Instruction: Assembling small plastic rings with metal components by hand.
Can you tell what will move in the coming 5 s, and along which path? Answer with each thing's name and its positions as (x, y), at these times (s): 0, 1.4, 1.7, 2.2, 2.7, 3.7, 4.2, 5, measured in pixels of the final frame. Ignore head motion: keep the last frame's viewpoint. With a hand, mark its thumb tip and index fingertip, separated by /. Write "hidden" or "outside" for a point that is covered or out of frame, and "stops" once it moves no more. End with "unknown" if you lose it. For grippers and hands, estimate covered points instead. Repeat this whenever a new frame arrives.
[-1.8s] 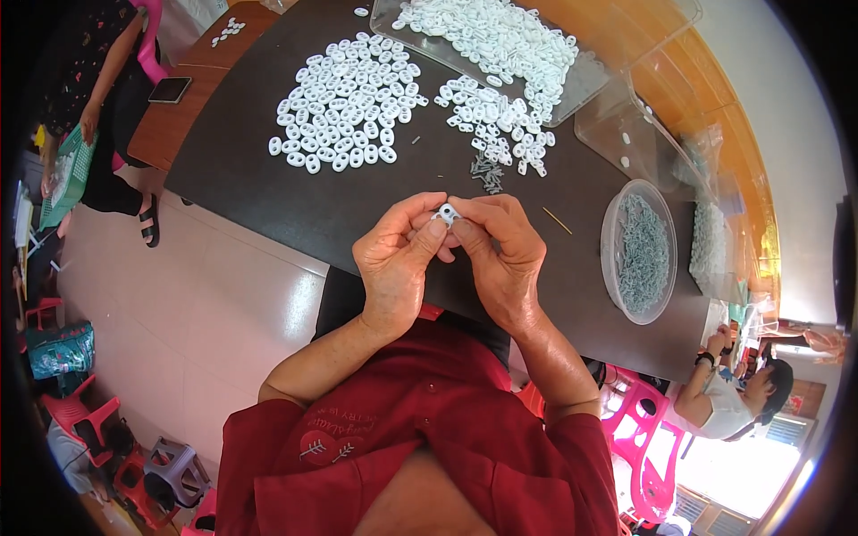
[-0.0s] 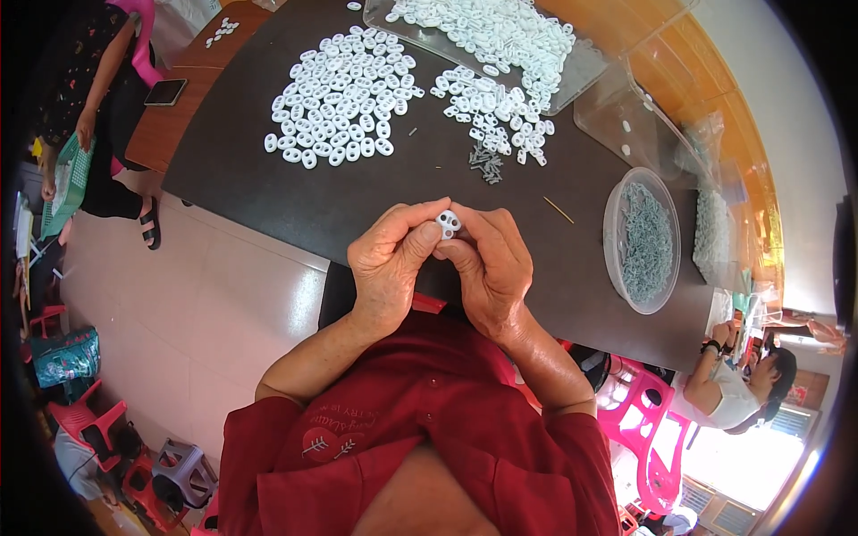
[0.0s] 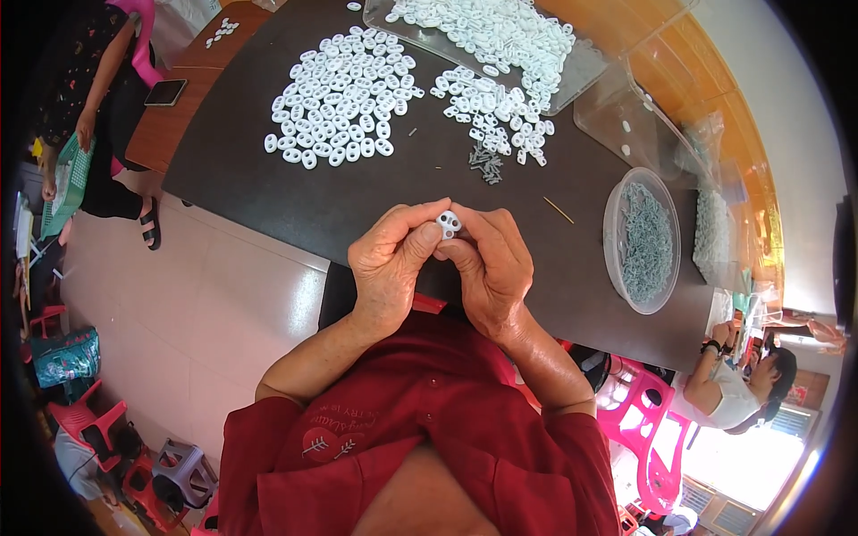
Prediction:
white oval two-hole toggle assembly: (448, 222) (457, 229) (621, 154) hidden hidden hidden hidden hidden
left hand: (438, 229)/(445, 204) (439, 231)/(456, 205) (424, 215)/(425, 178) (387, 190)/(389, 171) (388, 188)/(392, 172) (453, 200)/(451, 212) (448, 109)/(440, 112) (445, 124)/(448, 113)
right hand: (447, 237)/(455, 209) (472, 237)/(479, 220) (635, 167)/(642, 156) (579, 134)/(575, 123) (421, 134)/(420, 130) (486, 222)/(494, 221) (518, 223)/(523, 222) (518, 218)/(524, 218)

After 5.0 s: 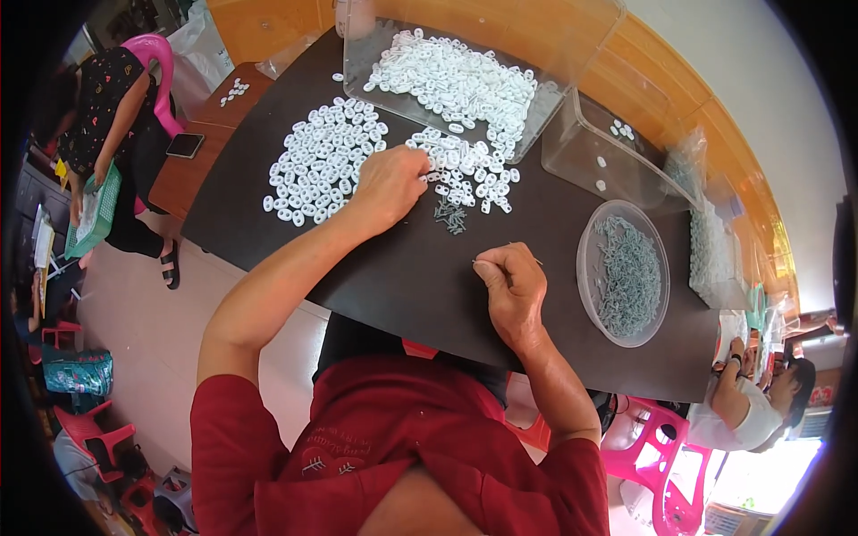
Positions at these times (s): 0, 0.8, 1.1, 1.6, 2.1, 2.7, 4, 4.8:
small white plastic insert: hidden (439, 258) (431, 254) (434, 260) (433, 262) (431, 258) (424, 261) (410, 258)
small metal spring: hidden (449, 260) (442, 261) (436, 261) (432, 261) (430, 259) hidden (429, 261)
left hand: (417, 182)/(418, 172) (434, 249)/(441, 243) (432, 256)/(437, 252) (434, 262)/(440, 260) (434, 265)/(437, 264) (431, 261)/(436, 259) (426, 264)/(432, 259) (409, 259)/(412, 251)
right hand: (481, 263)/(485, 263) (464, 261)/(467, 261) (459, 263)/(461, 261) (454, 262)/(455, 261) (450, 263)/(452, 263) (450, 259)/(447, 261) (440, 262)/(441, 265) (730, 278)/(741, 276)

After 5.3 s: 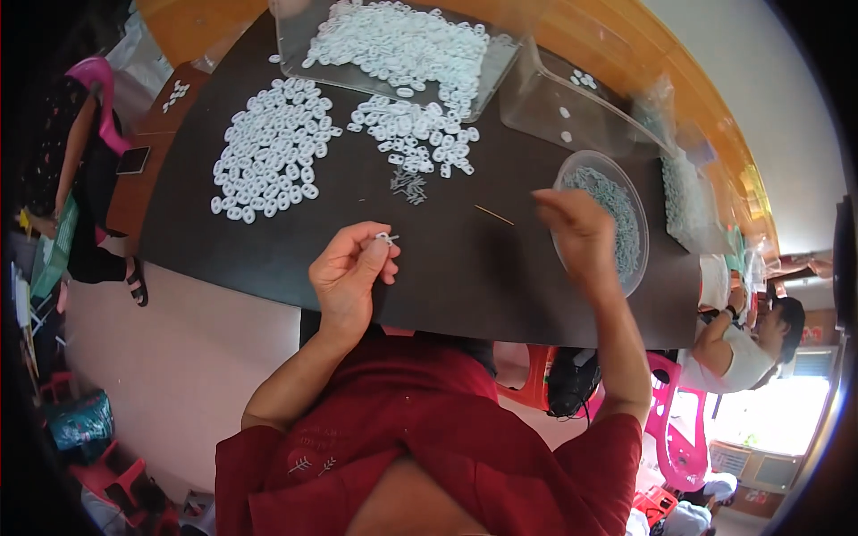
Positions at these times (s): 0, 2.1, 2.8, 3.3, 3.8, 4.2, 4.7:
small white plastic insert: (383, 239) hidden (376, 238) (380, 250) (384, 254) stops
white oval plastic ring housing: hidden (437, 181) (403, 253) (408, 241) (405, 241) (400, 243) (392, 250)
right hand: (549, 211)/(546, 196) (441, 190)/(441, 173) (406, 252)/(398, 239) (416, 242)/(411, 228) (414, 241)/(409, 228) (410, 243)/(405, 230) (404, 252)/(397, 240)

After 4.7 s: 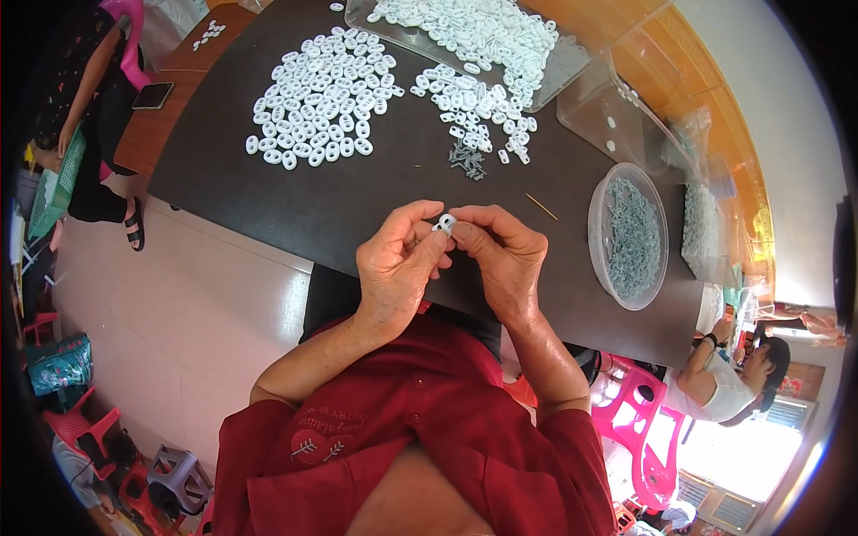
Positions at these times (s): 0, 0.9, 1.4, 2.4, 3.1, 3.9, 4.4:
small white plastic insert: (438, 228) (449, 231) (450, 234) (455, 242) stops
left hand: (443, 235)/(443, 209) (436, 227)/(446, 207) (444, 231)/(454, 207) (442, 237)/(452, 210) (440, 240)/(446, 218) stops
right hand: (461, 226)/(456, 213) (454, 240)/(459, 214) (455, 240)/(461, 212) (455, 243)/(466, 218) (441, 248)/(458, 223) stops

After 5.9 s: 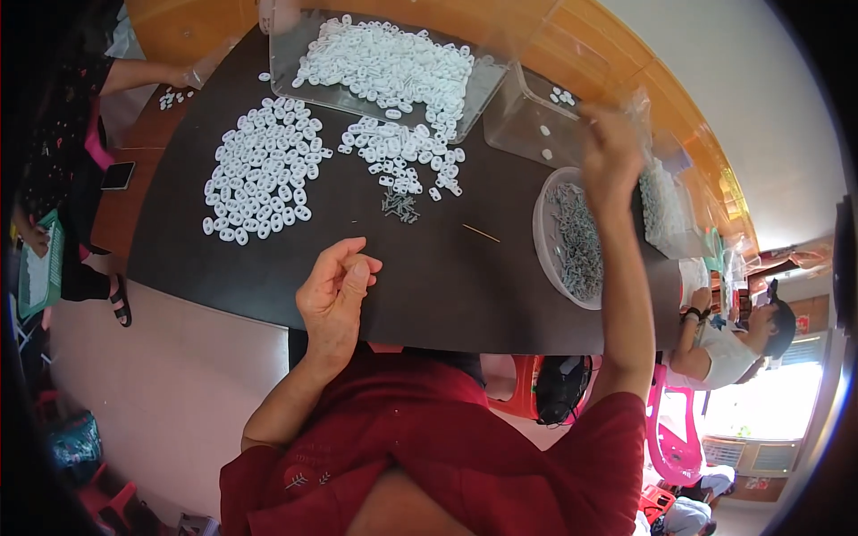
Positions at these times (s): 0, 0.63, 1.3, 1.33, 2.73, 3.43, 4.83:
small white plastic insert: hidden hidden (417, 243) (409, 251) (365, 273) (371, 262) (368, 262)
left hand: (363, 265)/(363, 240) (375, 263)/(374, 241) (394, 267)/(389, 241) (396, 267)/(392, 243) (362, 275)/(364, 267) (370, 266)/(374, 254) (370, 266)/(374, 258)
right hand: (583, 121)/(584, 108) (457, 193)/(455, 183) (422, 248)/(424, 223) (416, 254)/(418, 229) (367, 207)/(368, 203) (402, 261)/(402, 253) (390, 268)/(388, 258)

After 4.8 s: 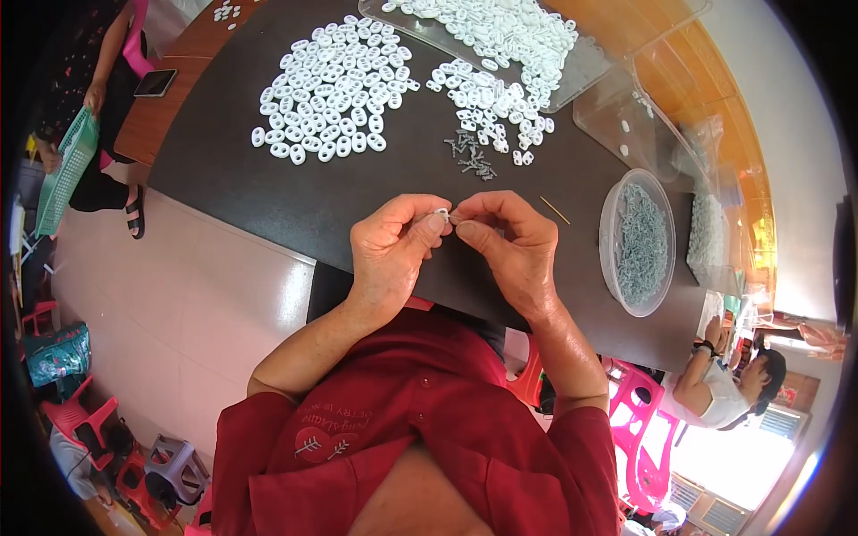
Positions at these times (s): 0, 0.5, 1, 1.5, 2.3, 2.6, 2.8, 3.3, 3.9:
white oval plastic ring housing: hidden hidden hidden hidden hidden (534, 138) (535, 143) (539, 146) (471, 203)
right hand: (463, 225)/(464, 213) (461, 219)/(461, 222) (494, 204)/(493, 195) (504, 146)/(507, 135) (549, 140)/(549, 129) (538, 146)/(540, 131) (539, 150)/(541, 134) (542, 153)/(544, 138) (473, 209)/(477, 191)

